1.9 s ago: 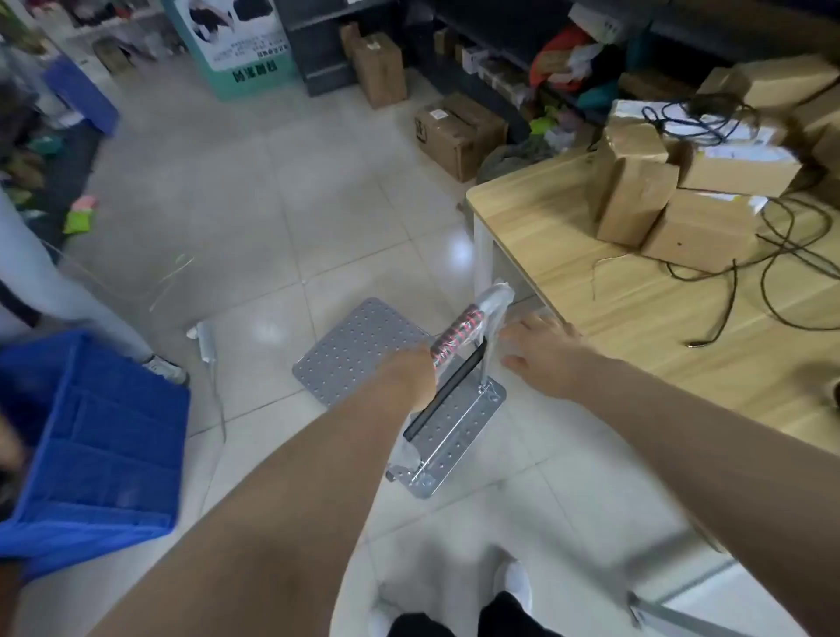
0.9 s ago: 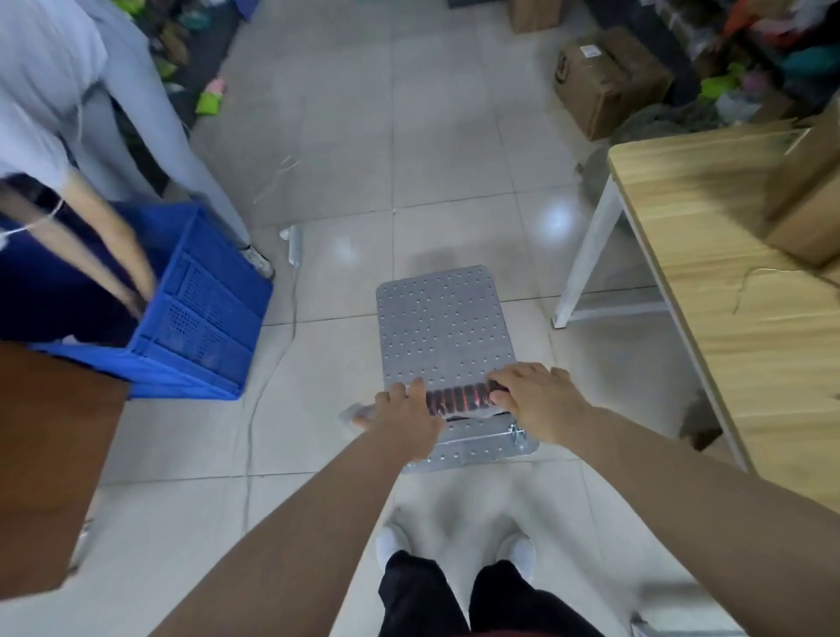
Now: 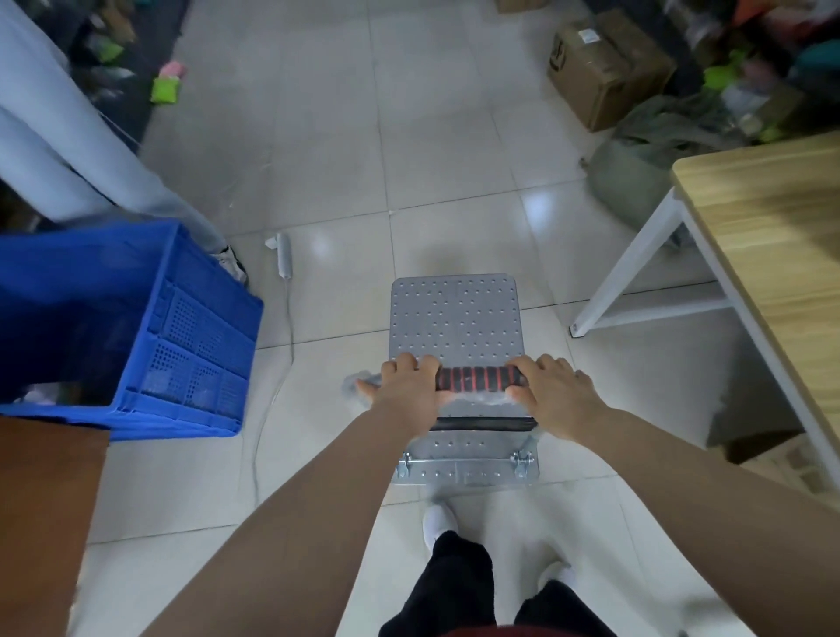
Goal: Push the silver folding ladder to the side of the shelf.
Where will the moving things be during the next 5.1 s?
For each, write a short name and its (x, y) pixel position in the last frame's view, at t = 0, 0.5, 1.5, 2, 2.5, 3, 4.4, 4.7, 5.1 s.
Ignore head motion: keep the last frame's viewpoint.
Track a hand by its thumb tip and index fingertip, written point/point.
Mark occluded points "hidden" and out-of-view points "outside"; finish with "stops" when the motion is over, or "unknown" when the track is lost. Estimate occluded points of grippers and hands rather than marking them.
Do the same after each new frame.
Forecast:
silver folding platform cart: (462, 380) (443, 275) (448, 101) (455, 31) outside outside outside outside outside
left hand: (447, 388)/(435, 369) (407, 281)/(401, 262) (425, 108)/(430, 92) (425, 34)/(426, 31) outside outside outside outside outside
right hand: (511, 383)/(511, 368) (471, 275)/(478, 271) (482, 87)/(491, 90) (469, 29)/(476, 36) outside outside outside outside outside

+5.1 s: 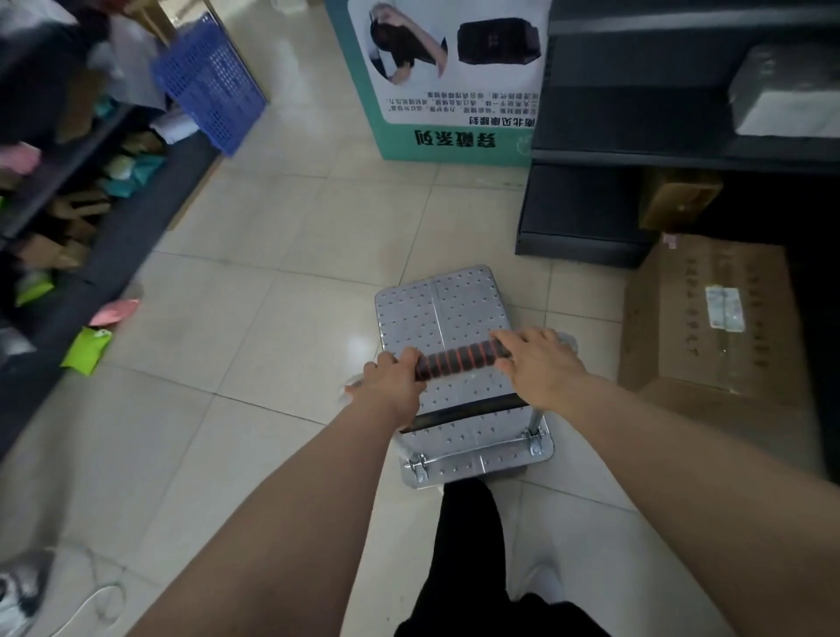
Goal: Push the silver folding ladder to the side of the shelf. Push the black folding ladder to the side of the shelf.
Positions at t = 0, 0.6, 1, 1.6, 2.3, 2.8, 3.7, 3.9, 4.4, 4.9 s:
silver folding platform cart: (459, 374) (408, 207) (404, 133) (380, 102) (345, 83) (381, 81) hidden hidden hidden hidden
left hand: (420, 380)/(418, 364) (384, 221)/(380, 209) (367, 162)/(362, 156) (364, 119)/(361, 113) (326, 108)/(320, 102) (315, 152)/(297, 157) (378, 537)/(371, 594) outside outside unknown
right hand: (499, 357)/(494, 330) (444, 197)/(444, 190) (421, 137)/(419, 133) (415, 97)/(412, 91) (358, 93)/(355, 83) (338, 132)/(325, 131) (313, 442)/(283, 456) (290, 629)/outside outside outside

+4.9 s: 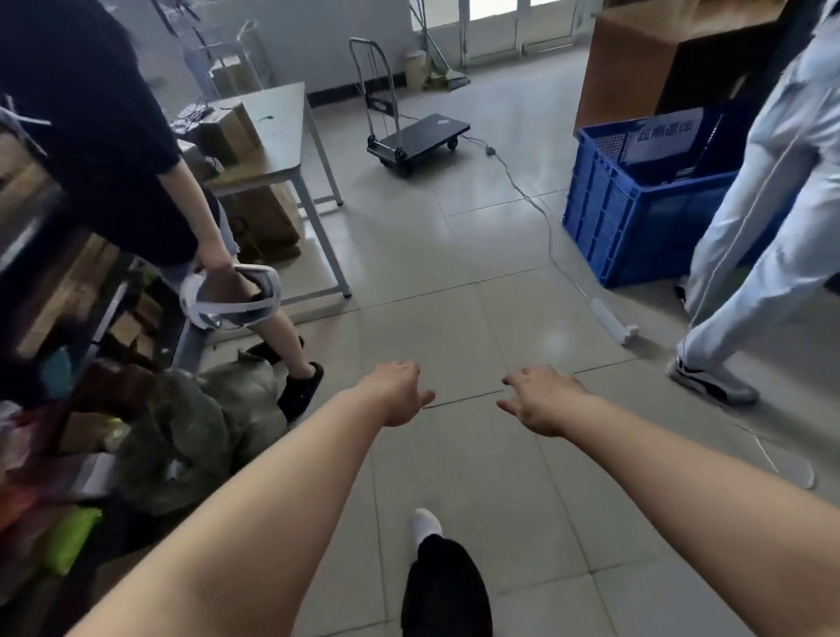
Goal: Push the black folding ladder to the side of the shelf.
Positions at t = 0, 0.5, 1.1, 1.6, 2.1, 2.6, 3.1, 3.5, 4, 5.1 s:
black folding platform cart: (412, 131) (412, 131) (412, 131) (412, 131) (412, 131) (412, 131) (412, 131) (410, 133) (412, 136) (393, 157)
left hand: (432, 390)/(412, 370) (383, 202)/(373, 201) (392, 105)/(383, 107) (368, 76)/(361, 80) (361, 55)/(355, 59) (353, 37)/(347, 41) (346, 31)/(344, 32) (355, 37)/(358, 33) (362, 39)/(362, 47) (335, 49)/(339, 53)
right hand: (498, 396)/(505, 378) (429, 201)/(439, 199) (424, 101)/(430, 103) (396, 68)/(401, 70) (385, 51)/(390, 54) (380, 35)/(384, 39) (365, 34)/(371, 36) (372, 38)/(374, 44) (366, 35)/(370, 45) (329, 50)/(332, 59)

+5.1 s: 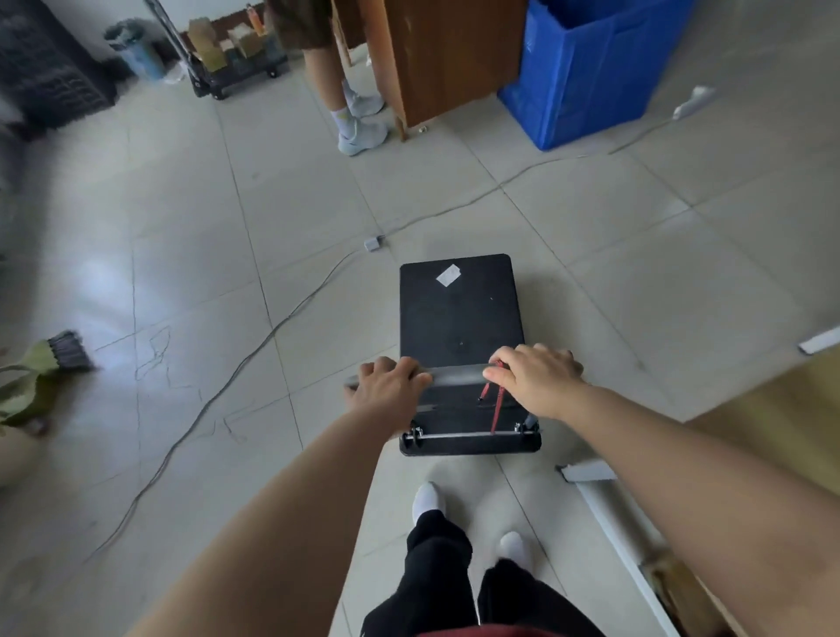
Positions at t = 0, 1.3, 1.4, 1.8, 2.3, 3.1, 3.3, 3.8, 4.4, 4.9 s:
black folding platform cart: (465, 357) (539, 328) (545, 321) (560, 303) (610, 258) (710, 218) (734, 209) (799, 175) outside outside
left hand: (416, 381)/(422, 371) (482, 257)/(490, 252) (493, 246)/(503, 241) (530, 208)/(538, 210) (604, 122)/(609, 129) (777, 44)/(775, 54) (820, 32)/(818, 41) outside outside outside
right hand: (487, 365)/(496, 369) (549, 296)/(556, 299) (562, 284)/(569, 287) (596, 255)/(601, 246) (664, 159)/(667, 159) outside outside outside outside outside

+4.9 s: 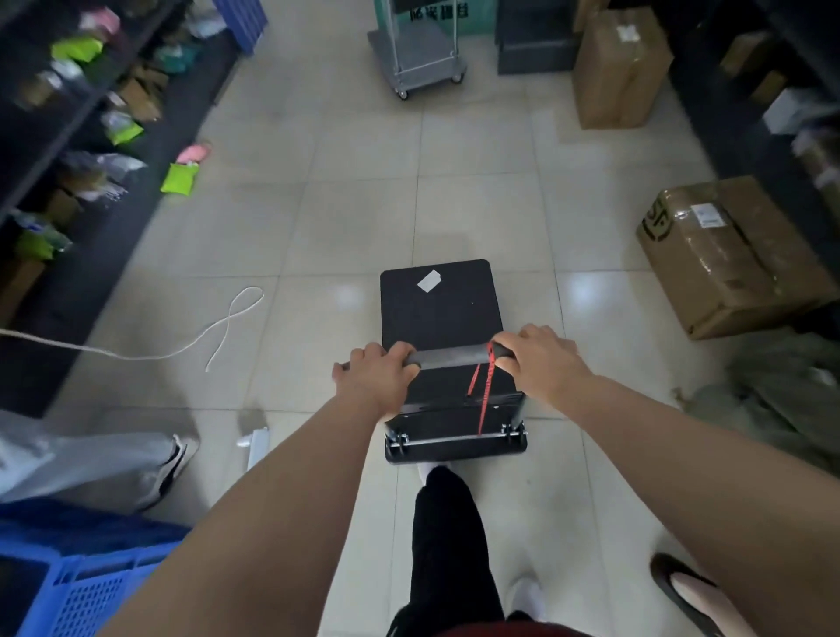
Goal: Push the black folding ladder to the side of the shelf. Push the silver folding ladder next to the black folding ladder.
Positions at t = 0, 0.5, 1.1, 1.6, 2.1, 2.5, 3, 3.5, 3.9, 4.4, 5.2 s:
black folding platform cart: (449, 359) (430, 278) (419, 214) (418, 165) (406, 128) (382, 115) (359, 90) (345, 75) (341, 65) (343, 63) (338, 58)
left hand: (406, 360)/(406, 355) (368, 214)/(371, 218) (368, 114)/(371, 116) (376, 52)/(379, 52) (365, 8)/(366, 15) outside outside outside outside outside outside
right hand: (499, 354)/(494, 341) (443, 212)/(444, 209) (426, 107)/(426, 108) (427, 46)/(426, 48) (411, 2)/(411, 4) outside outside outside outside outside outside

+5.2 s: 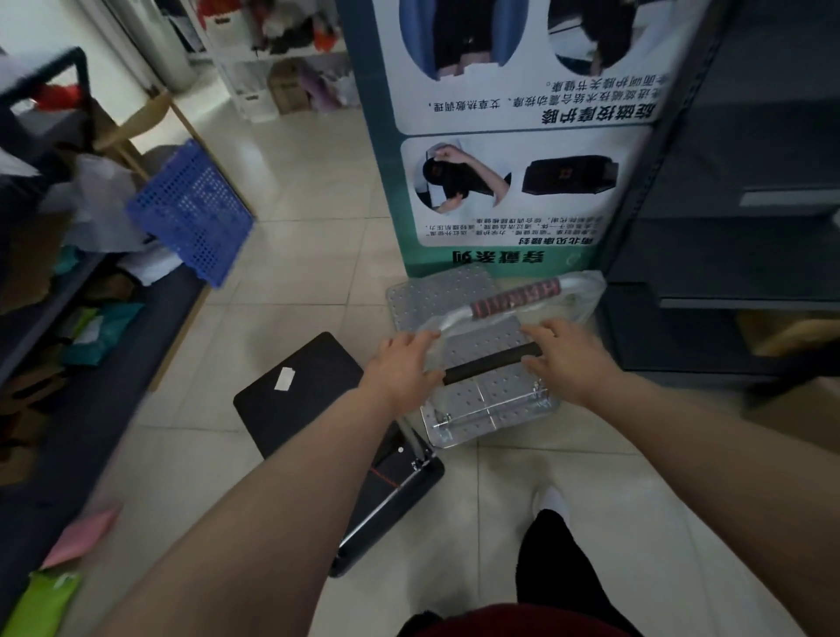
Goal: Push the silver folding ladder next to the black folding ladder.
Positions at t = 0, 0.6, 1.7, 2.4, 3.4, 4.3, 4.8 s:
silver folding platform cart: (480, 352) (479, 350) (513, 403) (549, 407) (559, 375) (551, 348) (551, 344)
left hand: (439, 368)/(435, 329) (488, 317)/(476, 297) (531, 400)/(526, 384) (592, 384)/(590, 368) (595, 323)/(595, 309) (572, 278)/(582, 261) (577, 278)/(578, 263)
right hand: (524, 355)/(525, 325) (563, 290)/(557, 280) (617, 374)/(620, 369) (684, 360)/(684, 358) (687, 310)/(687, 313) (664, 267)/(665, 272) (666, 279)/(665, 263)

